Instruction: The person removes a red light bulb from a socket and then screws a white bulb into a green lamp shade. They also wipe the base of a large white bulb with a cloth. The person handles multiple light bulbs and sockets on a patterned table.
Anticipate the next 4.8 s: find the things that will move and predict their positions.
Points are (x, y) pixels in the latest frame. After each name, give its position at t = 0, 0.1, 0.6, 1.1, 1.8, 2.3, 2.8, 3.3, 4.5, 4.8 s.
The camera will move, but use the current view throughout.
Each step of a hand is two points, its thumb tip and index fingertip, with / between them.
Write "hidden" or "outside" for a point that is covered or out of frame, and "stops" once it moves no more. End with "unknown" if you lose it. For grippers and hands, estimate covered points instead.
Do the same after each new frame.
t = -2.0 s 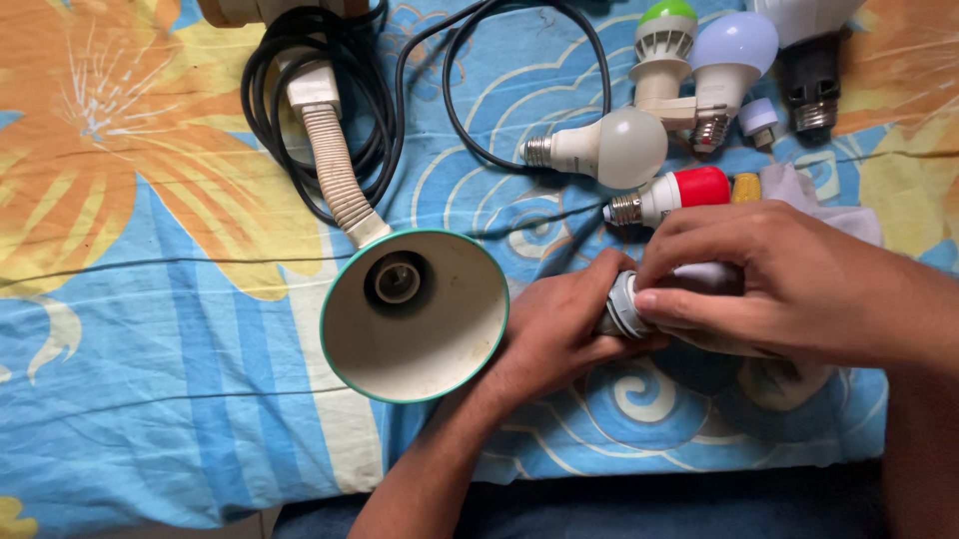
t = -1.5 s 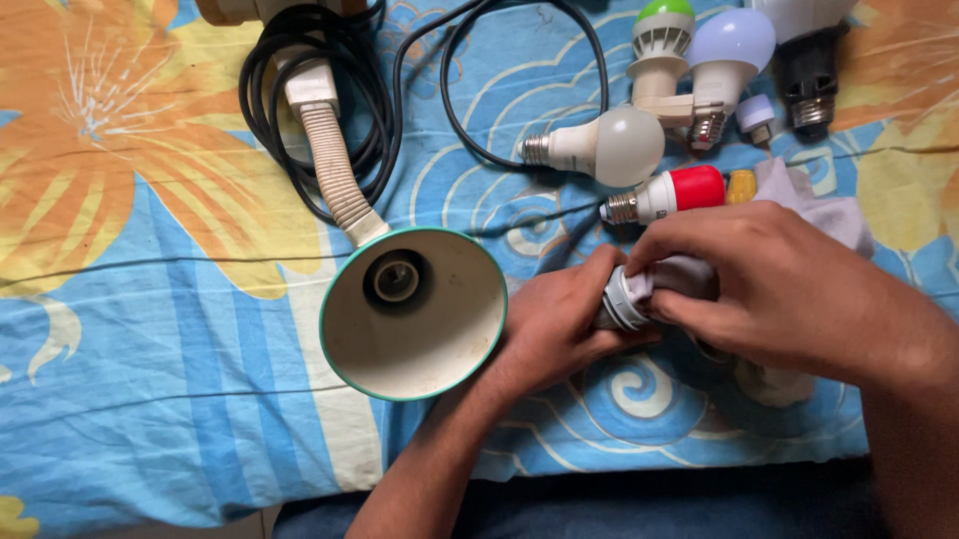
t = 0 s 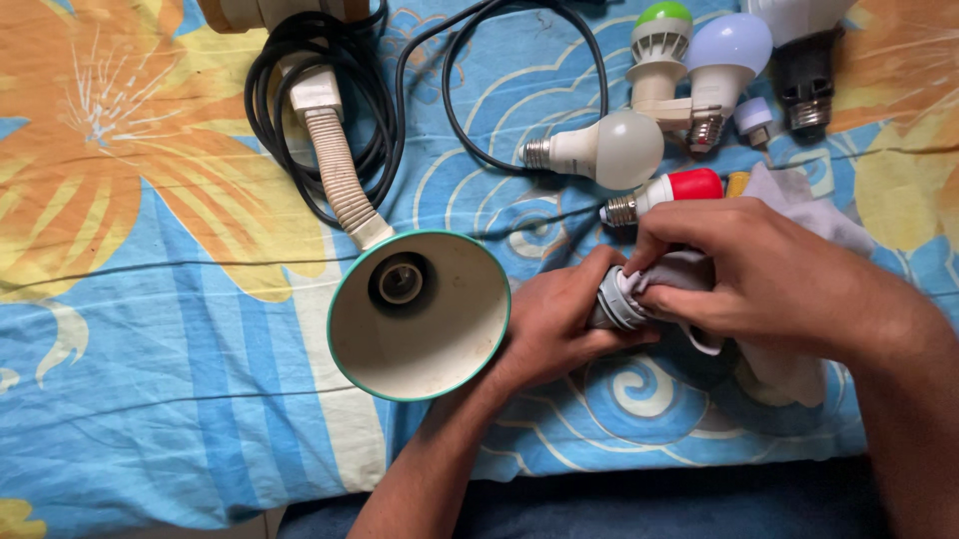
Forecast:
pale grey cloth: (794, 222) (793, 221) (722, 242) (915, 167) (918, 125) stops
grey bulb socket: (619, 299) (614, 297) (605, 285) (620, 294) (622, 289) (614, 280) stops
red light bulb: (671, 192) (671, 192) (671, 192) (671, 192) (712, 190) (695, 246) (682, 230) (679, 218) (689, 234) (689, 233)
left hand: (655, 345)/(624, 275) (651, 338)/(620, 270) (650, 323)/(616, 259) (645, 338)/(633, 257) (630, 326)/(630, 241) (633, 316)/(622, 233) (637, 302)/(619, 217) (630, 307)/(626, 222) (633, 307)/(632, 225) (634, 306)/(625, 219)
right hand: (648, 298)/(640, 266) (643, 291)/(642, 261) (667, 251)/(674, 208) (783, 214)/(795, 137) (747, 233)/(739, 150) (735, 282)/(703, 185) (692, 259)/(696, 167) (687, 244)/(681, 155) (699, 257)/(690, 175) (718, 253)/(707, 159)

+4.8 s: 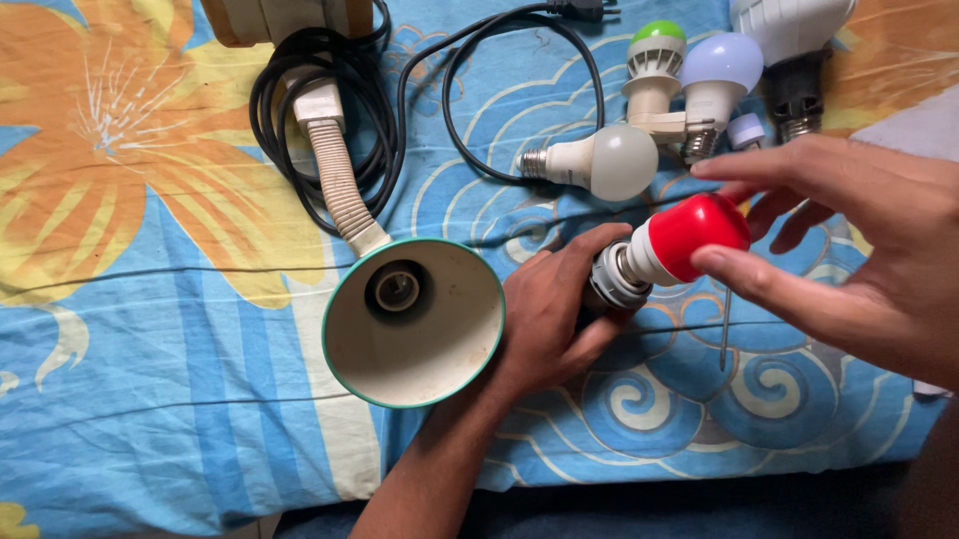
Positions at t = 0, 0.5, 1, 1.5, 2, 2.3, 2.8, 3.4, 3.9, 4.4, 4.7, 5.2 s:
red light bulb: (686, 240) (684, 243) (680, 255) (679, 249) (680, 259) (680, 249) (681, 255) (682, 260) stops
left hand: (630, 314)/(622, 228) (648, 325)/(628, 224) stops
right hand: (713, 261)/(702, 170) (713, 286)/(705, 189) (707, 298)/(680, 218) (712, 295)/(700, 191) (693, 305)/(669, 225) (678, 288)/(673, 190) (701, 294)/(681, 201) (687, 309)/(664, 221) (683, 316)/(660, 229) (681, 318)/(651, 238) stops

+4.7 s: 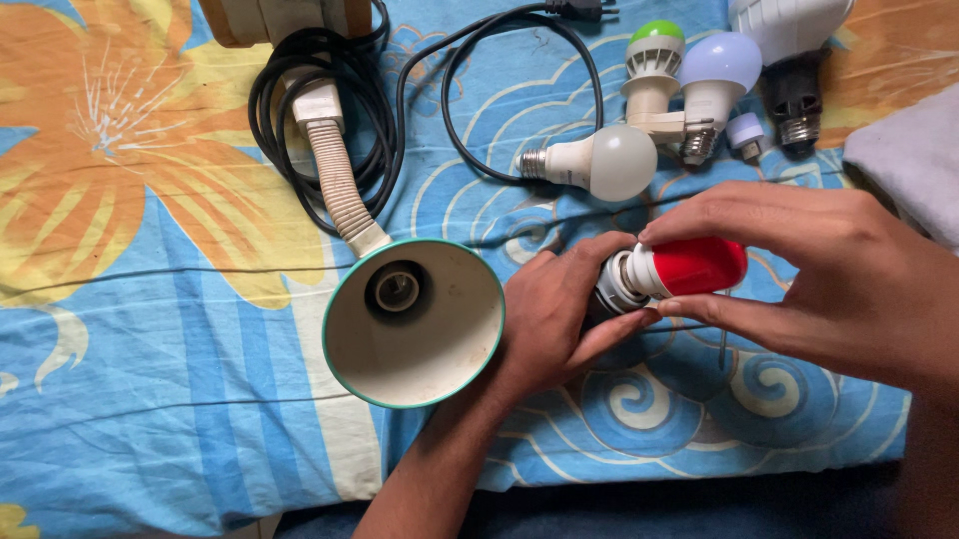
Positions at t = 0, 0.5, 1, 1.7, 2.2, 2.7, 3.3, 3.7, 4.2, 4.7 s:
grey bulb socket: (616, 284) (612, 286) (613, 286) (616, 280) (617, 272) (506, 230) (489, 218) (484, 206) stops
red light bulb: (685, 266) (683, 262) (682, 264) (685, 246) (647, 203) (492, 160) (461, 159) (451, 146) stops
frosted white bulb: (601, 162) (601, 162) (601, 162) (601, 162) (601, 162) (601, 162) (601, 162) (587, 172) stops
left hand: (652, 320)/(628, 239) (647, 319)/(628, 240) (650, 316)/(627, 238) (663, 314)/(624, 222) (644, 296)/(593, 181) (550, 246)/(505, 166) (580, 233)/(507, 156) (673, 311)/(660, 255) (660, 303)/(633, 294) (641, 287)/(630, 275)
right hand: (682, 314)/(656, 230) (677, 316)/(649, 233) (683, 315)/(653, 236) (678, 307)/(660, 197) (660, 274)/(663, 124) (689, 207)/(714, 76) (639, 216)/(650, 113) (608, 229)/(618, 138) (616, 242)/(623, 130) (808, 98)/(849, 38)

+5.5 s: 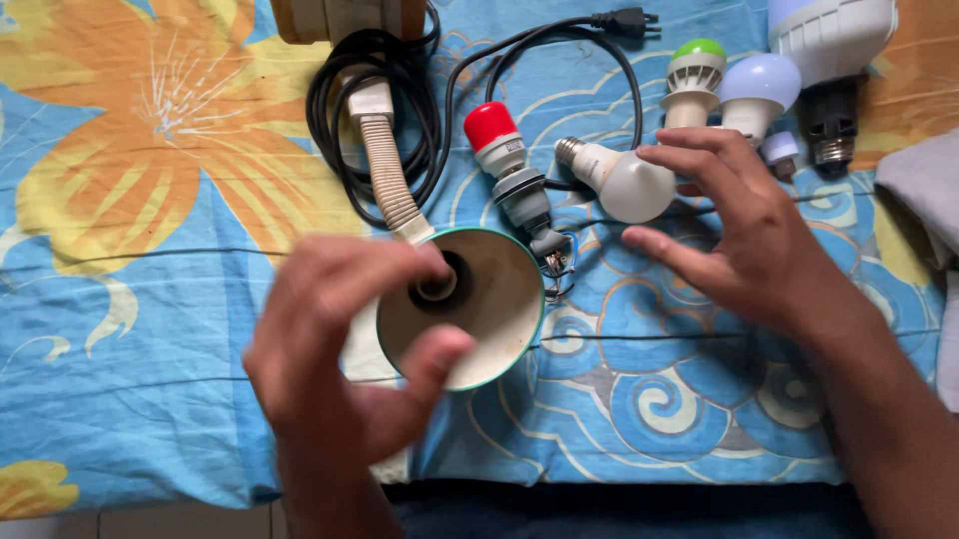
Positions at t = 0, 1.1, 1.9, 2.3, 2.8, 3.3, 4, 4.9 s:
gooseneck desk lamp with green shade: (462, 307) (485, 299) (514, 300) (514, 313) (531, 312) (552, 309) (571, 346) (584, 359)
bluish-white round bulb: (757, 96) (747, 110) (806, 115) (756, 148) (679, 215) (691, 214) stops
left hand: (474, 314)/(418, 253) (486, 419)/(446, 213) (511, 408)/(473, 230) (517, 419)/(490, 237) (416, 204)/(406, 197) (442, 211)/(437, 174) (444, 258)/(441, 185) (456, 229)/(433, 177)
right hand: (634, 238)/(642, 151) (744, 164)/(735, 88) (777, 129)/(828, 82) (732, 180)/(776, 107) (645, 251)/(653, 153) (631, 277)/(640, 191) (618, 296)/(586, 268) (605, 373)/(584, 261)

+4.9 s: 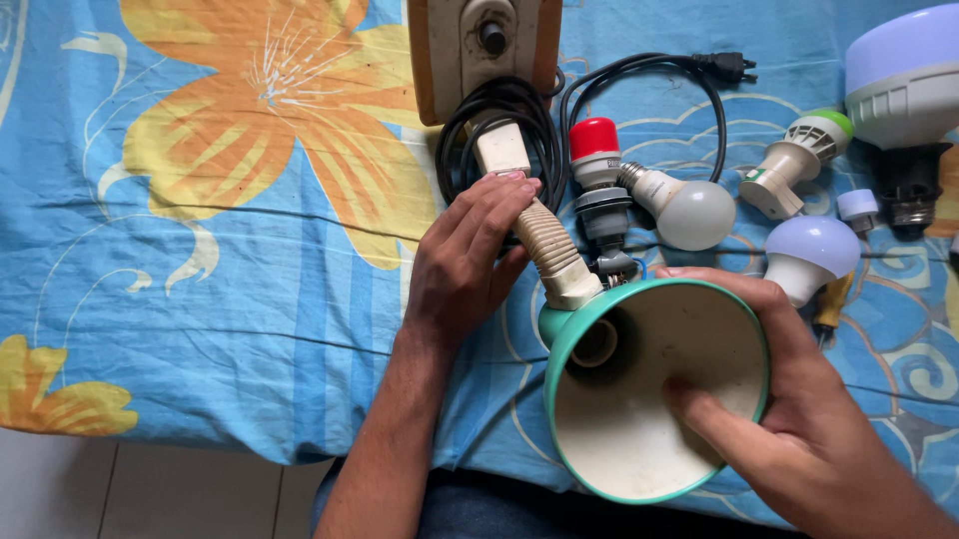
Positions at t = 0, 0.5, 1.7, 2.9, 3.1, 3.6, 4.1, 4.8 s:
gooseneck desk lamp with green shade: (656, 386) (634, 367) (617, 308) (586, 303) (597, 303) (622, 296) (596, 306) (600, 310)
bluish-white round bulb: (809, 258) (809, 258) (809, 258) (809, 258) (811, 267) (821, 240) (695, 313) (626, 305)
left hand: (539, 239)/(531, 186) (523, 219)/(519, 180) (504, 364)/(476, 154) (535, 275)/(533, 183) (545, 283)/(533, 189) (591, 314)/(594, 218) (549, 295)/(603, 219) (553, 279)/(607, 226)
right hand: (682, 405)/(676, 290) (653, 374)/(662, 277) (639, 306)/(649, 227) (721, 259)/(747, 183) (774, 253)/(813, 206) (787, 232)/(841, 189) (653, 362)/(733, 305) (606, 351)/(660, 309)

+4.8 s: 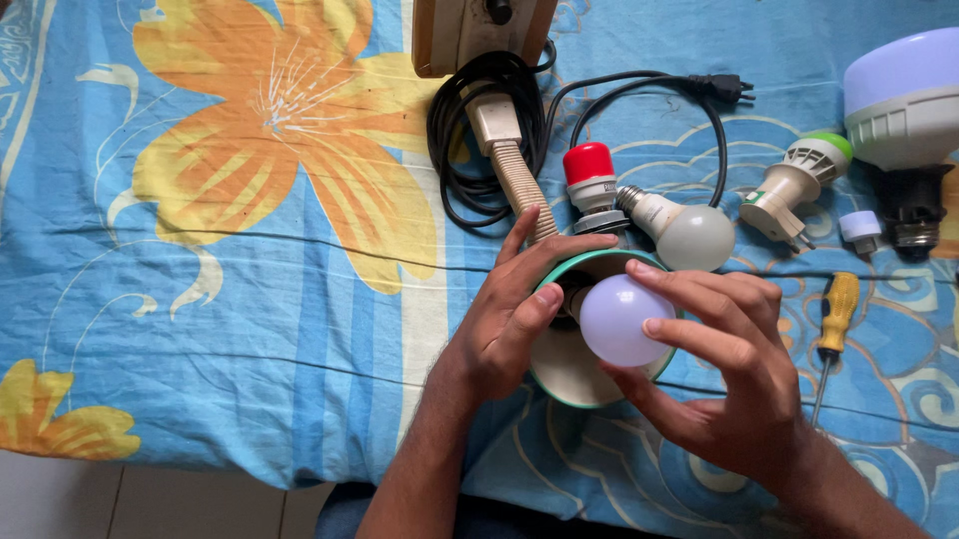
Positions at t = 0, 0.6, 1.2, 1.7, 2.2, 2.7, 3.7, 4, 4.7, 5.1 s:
bluish-white round bulb: (625, 320) (615, 324) (605, 325) (607, 324) (599, 330) (600, 333) (608, 328) (597, 334) (601, 325) (604, 332)
right hand: (606, 366)/(659, 324) (605, 370)/(646, 331) (614, 370)/(633, 333) (609, 367)/(623, 352) (598, 377)/(621, 338) (612, 374)/(619, 356) (605, 376)/(609, 355) (608, 375)/(597, 349) (614, 366)/(595, 350) (587, 385)/(606, 342)

